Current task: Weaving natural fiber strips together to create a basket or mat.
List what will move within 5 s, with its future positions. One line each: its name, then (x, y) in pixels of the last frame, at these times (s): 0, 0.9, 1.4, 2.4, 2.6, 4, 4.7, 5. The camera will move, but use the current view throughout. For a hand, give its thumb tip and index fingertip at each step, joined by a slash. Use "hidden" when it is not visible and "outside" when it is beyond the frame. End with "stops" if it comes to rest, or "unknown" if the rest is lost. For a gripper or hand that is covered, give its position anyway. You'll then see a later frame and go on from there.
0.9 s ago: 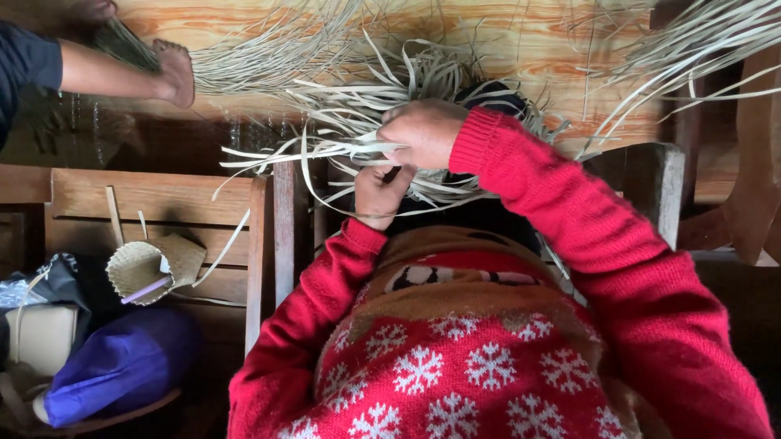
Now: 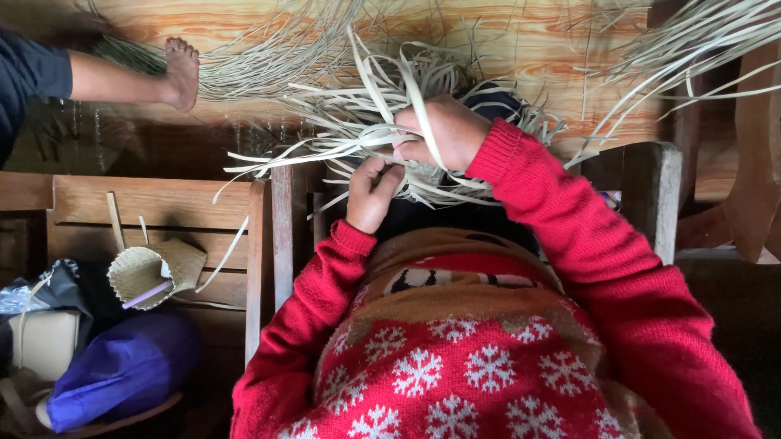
right hand: (401, 154)/(411, 143) (410, 168)/(420, 158) (408, 167)/(417, 158) (396, 153)/(397, 145) (400, 156)/(401, 143) (392, 158)/(398, 148) (397, 154)/(428, 148) (411, 166)/(422, 152)

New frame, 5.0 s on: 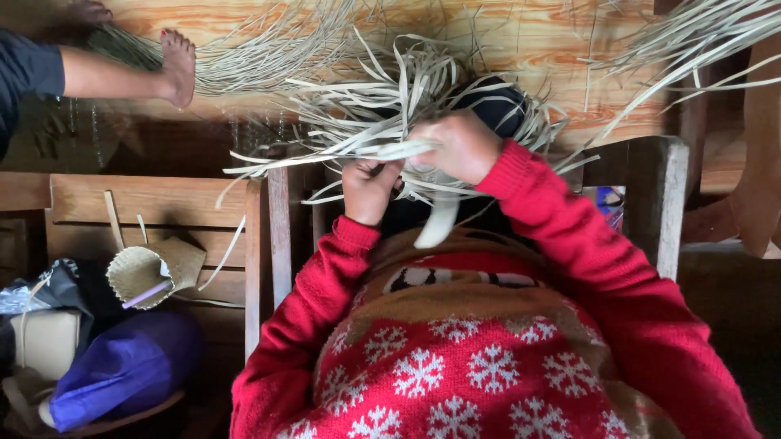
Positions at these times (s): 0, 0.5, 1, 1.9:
right hand: (412, 165)/(423, 151) (427, 176)/(450, 167) (424, 176)/(439, 164) (379, 146)/(388, 143)

